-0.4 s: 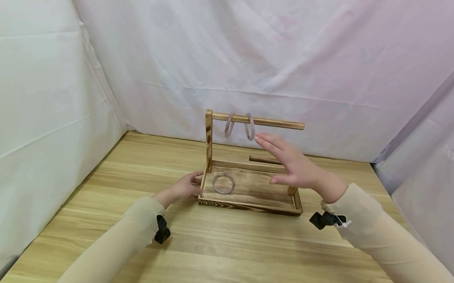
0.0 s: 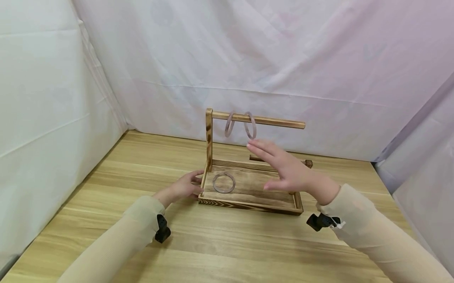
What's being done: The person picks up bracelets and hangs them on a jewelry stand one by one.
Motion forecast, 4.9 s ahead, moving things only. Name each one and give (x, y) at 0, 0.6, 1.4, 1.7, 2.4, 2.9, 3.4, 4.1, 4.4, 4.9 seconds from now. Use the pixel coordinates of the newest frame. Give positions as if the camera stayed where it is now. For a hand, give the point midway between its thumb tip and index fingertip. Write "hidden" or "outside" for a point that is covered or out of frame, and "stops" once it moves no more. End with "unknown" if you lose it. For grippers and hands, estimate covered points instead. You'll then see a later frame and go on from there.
right hand: (255, 166) (233, 185) (220, 184) (217, 183) (215, 184) (216, 184) (217, 185) (222, 178) (223, 178) (223, 183)

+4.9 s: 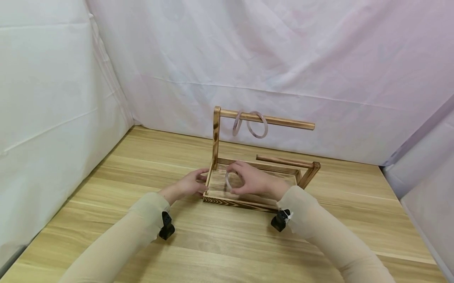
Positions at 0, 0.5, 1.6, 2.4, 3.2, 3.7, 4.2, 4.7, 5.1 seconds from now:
translucent lavender bangle: (234, 181) (237, 182) (247, 180) (265, 168) (284, 155) (291, 152) (301, 153) (312, 148) (318, 143)
right hand: (229, 182) (231, 184) (243, 182) (262, 168) (283, 152) (291, 148) (301, 147) (313, 144) (321, 140)

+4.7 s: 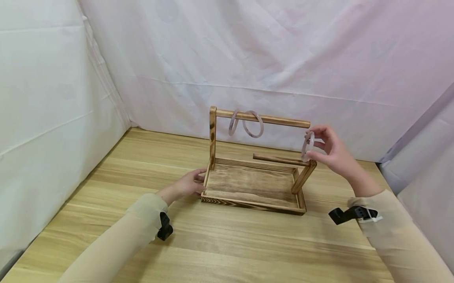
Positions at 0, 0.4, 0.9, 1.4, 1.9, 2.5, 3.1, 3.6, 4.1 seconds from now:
translucent lavender bangle: (308, 146) (314, 141) (316, 134) (315, 131) (314, 130) (310, 127) (305, 123) (298, 121) (289, 120)
right hand: (309, 142) (317, 138) (319, 131) (317, 127) (315, 126) (312, 123) (305, 119) (298, 118) (291, 115)

